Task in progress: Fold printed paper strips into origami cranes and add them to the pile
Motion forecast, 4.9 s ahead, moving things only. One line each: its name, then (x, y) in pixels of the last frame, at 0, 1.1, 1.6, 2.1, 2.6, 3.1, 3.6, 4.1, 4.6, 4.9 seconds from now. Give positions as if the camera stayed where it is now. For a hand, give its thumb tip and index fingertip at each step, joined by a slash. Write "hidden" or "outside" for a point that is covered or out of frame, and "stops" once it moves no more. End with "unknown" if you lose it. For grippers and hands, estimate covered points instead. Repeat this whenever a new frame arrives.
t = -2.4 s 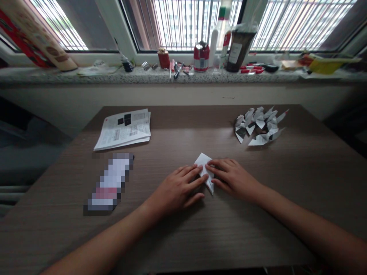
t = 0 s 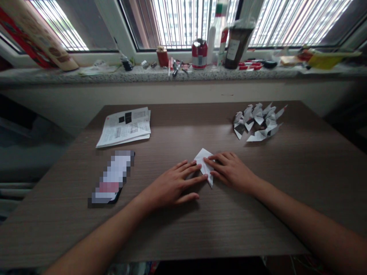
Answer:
folded printed origami paper: (205, 166) (205, 165) (205, 165) (206, 166) (203, 162) (201, 161) (203, 159) (204, 168) (203, 173) (201, 177)
left hand: (198, 197)/(209, 178) (203, 211)/(214, 189) (202, 209)/(212, 184) (201, 206)/(213, 183) (201, 194)/(207, 176) (194, 174)/(200, 165) (193, 163)/(195, 163) (201, 163)/(203, 161) (201, 166)/(204, 163) (204, 168)/(206, 167)
right hand: (211, 173)/(205, 161) (213, 175)/(204, 166) (212, 175)/(204, 165) (212, 175)/(205, 165) (214, 177)/(206, 164) (215, 175)/(208, 172) (218, 169)/(211, 165) (219, 163)/(217, 161) (217, 164)/(215, 161) (215, 166)/(213, 163)

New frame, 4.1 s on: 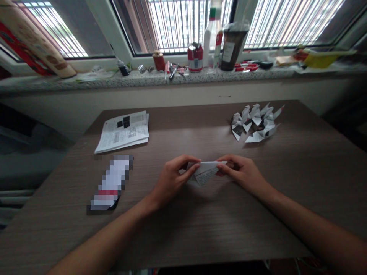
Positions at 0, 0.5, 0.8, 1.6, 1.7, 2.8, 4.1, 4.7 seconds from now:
folded printed origami paper: (202, 172) (201, 176) (199, 180) (198, 183) (199, 184) (200, 186) (201, 183) (201, 180)
left hand: (199, 166)/(201, 164) (199, 169)/(202, 167) (202, 171)/(204, 170) (204, 172)/(204, 174) (204, 172)/(204, 174) (206, 175)/(205, 177) (203, 173)/(203, 175) (199, 169)/(200, 171)
right hand: (217, 166)/(215, 164) (215, 167)/(213, 164) (213, 169)/(211, 166) (211, 171)/(209, 170) (211, 171)/(209, 171) (210, 174)/(211, 177) (209, 174)/(208, 177) (212, 170)/(211, 172)

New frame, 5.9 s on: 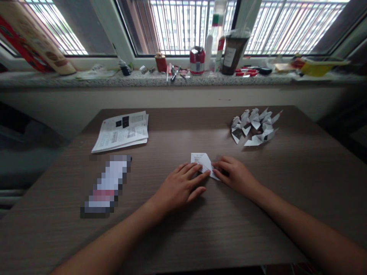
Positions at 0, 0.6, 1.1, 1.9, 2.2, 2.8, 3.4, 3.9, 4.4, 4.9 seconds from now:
folded printed origami paper: (204, 166) (203, 165) (203, 165) (205, 176) (205, 176) (205, 176) (206, 174) stops
left hand: (205, 190)/(210, 172) (200, 195)/(211, 179) (200, 194)/(209, 179) (205, 195)/(210, 176) (205, 196)/(210, 177) (201, 173)/(206, 170) (201, 166)/(203, 159) (201, 168)/(202, 161) (204, 165)/(204, 160) (205, 165)/(206, 164)
right hand: (215, 171)/(211, 168) (211, 180)/(203, 160) (213, 184)/(204, 160) (211, 172)/(200, 161) (211, 172)/(201, 159) (211, 172)/(201, 159) (212, 170)/(206, 155) (212, 169)/(207, 156) (213, 163)/(211, 161) (213, 165)/(210, 166)

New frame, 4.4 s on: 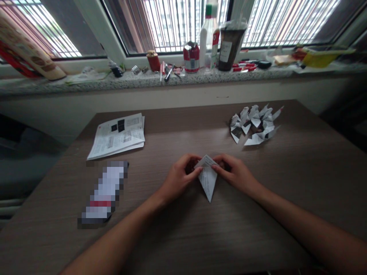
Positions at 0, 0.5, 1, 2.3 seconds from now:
folded printed origami paper: (208, 176) (206, 177) (207, 180) (207, 166)

